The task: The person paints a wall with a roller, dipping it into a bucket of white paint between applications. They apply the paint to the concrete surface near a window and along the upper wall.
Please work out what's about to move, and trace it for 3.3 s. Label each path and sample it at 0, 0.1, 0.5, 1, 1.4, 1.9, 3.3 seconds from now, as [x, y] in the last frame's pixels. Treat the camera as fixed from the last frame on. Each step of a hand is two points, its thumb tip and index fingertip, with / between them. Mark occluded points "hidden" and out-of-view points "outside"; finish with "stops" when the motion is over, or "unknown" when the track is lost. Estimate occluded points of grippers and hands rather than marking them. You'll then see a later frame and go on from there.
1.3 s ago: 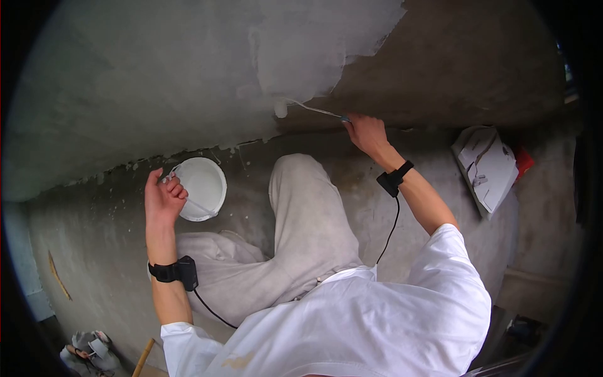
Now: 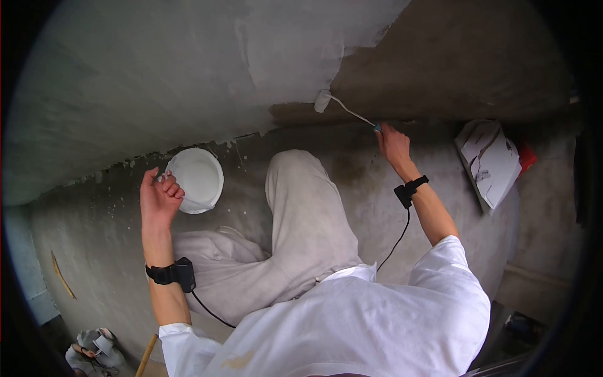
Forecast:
small paint roller: [343, 107] [338, 106] [285, 111] [344, 111] [296, 114] [339, 114] [319, 123]
right hand: [378, 132]/[383, 130] [374, 132]/[381, 131] [325, 127]/[329, 121] [375, 136]/[381, 134] [331, 132]/[336, 129] [368, 135]/[373, 133] [347, 142]/[352, 142]

